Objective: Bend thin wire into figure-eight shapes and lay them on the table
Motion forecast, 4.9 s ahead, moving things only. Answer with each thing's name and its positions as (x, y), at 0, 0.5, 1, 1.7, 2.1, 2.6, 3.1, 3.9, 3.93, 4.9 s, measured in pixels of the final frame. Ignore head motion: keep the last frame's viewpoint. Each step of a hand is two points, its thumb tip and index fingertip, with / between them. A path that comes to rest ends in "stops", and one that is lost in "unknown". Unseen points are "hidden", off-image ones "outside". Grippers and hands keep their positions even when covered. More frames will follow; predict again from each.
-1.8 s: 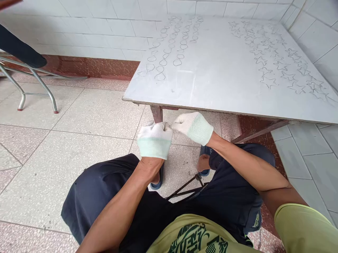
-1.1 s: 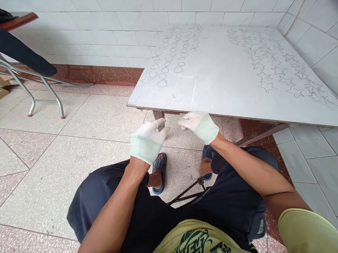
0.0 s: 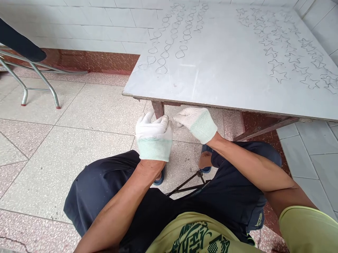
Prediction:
thin wire bent into a star: (172, 122) (174, 121) (175, 115) (175, 121) (176, 122) (179, 125) (179, 118) (179, 124) (179, 124) (174, 123)
right hand: (174, 116)/(174, 124) (174, 114)/(177, 123) (176, 110)/(181, 116) (174, 116)/(177, 122) (175, 118)/(180, 123) (178, 120)/(183, 125) (178, 109)/(184, 116) (176, 115)/(181, 122) (176, 115)/(181, 122) (172, 117)/(178, 121)

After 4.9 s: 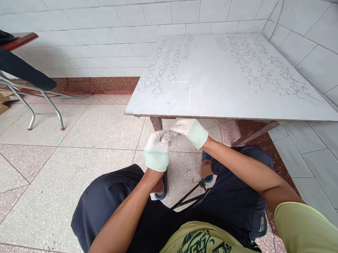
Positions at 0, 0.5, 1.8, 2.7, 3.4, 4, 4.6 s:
left hand: (167, 135)/(170, 136) (176, 135)/(175, 133) (169, 138)/(173, 143) (166, 134)/(165, 139) (167, 136)/(168, 140) (159, 125)/(165, 127) (172, 135)/(172, 133)
right hand: (167, 130)/(173, 133) (173, 124)/(176, 132) (170, 126)/(174, 134) (166, 142)/(170, 141) (177, 129)/(173, 130) (178, 127)/(179, 132) (177, 126)/(177, 130)

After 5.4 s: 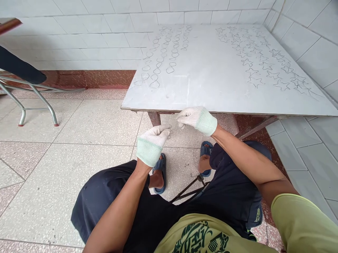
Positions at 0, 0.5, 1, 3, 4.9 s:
thin wire bent into a star: (173, 125) (172, 125) (171, 124) (220, 68) hidden
thin figure-eight wire: (171, 67) (171, 67) (171, 67) (171, 67) (179, 86)
left hand: (169, 129)/(170, 127) (164, 124)/(166, 123) (163, 125)/(164, 127) (154, 120)/(156, 122) unknown
right hand: (177, 120)/(176, 123) (178, 122)/(178, 127) (175, 119)/(178, 127) (215, 75)/(219, 72) (176, 100)/(175, 93)

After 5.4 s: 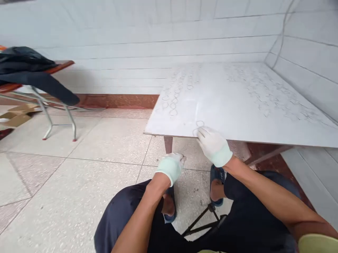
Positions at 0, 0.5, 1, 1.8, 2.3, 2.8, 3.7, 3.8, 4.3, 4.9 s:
thin figure-eight wire: (199, 129) (217, 130) (224, 120) (220, 124) (223, 127) (213, 128) (215, 127) (216, 123) (217, 120) (225, 130)
left hand: (187, 160)/(184, 156) (197, 133)/(193, 125) unknown
right hand: (198, 138)/(195, 134) (218, 128)/(213, 131) (227, 118)/(224, 122) (221, 117)/(217, 123) (226, 119)/(224, 122) (219, 124)/(218, 131) (223, 123)/(217, 125) (226, 122)/(218, 121) (220, 123)/(214, 129) (233, 132)/(244, 142)

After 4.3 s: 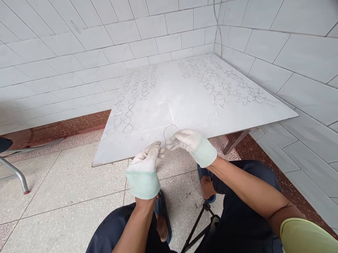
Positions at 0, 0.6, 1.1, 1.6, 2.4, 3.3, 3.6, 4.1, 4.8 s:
thin figure-eight wire: (166, 134) (173, 145) (176, 157) (166, 150) (169, 150) (169, 194) (171, 189) (170, 198) (169, 182)
left hand: (156, 146)/(157, 145) (151, 155)/(149, 161) (172, 160)/(175, 154) (157, 158)/(160, 151) unknown
right hand: (170, 136)/(170, 142) (184, 144)/(199, 149) (175, 160)/(190, 163) (172, 153)/(167, 143) (173, 149)/(171, 150) (178, 157)/(170, 146) (172, 157)/(166, 155) (171, 163)/(174, 166) (168, 158)/(167, 161)

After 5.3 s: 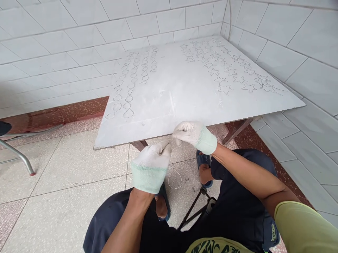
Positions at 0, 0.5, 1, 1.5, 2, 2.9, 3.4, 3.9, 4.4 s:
thin figure-eight wire: (173, 172) (170, 159) (168, 150) (169, 147) (171, 148) (168, 145) (171, 155) (176, 163) (174, 156)
left hand: (166, 144)/(172, 145) (163, 145)/(170, 144) (159, 144)/(165, 141) (162, 145)/(165, 143) (162, 147)/(163, 149) unknown
right hand: (173, 135)/(177, 142) (171, 139)/(173, 146) (168, 142)/(168, 138) (167, 137)/(171, 146) (171, 143)/(177, 150) (168, 142)/(174, 149) (171, 138)/(176, 145) (173, 144)/(176, 150) (173, 142)/(177, 149)

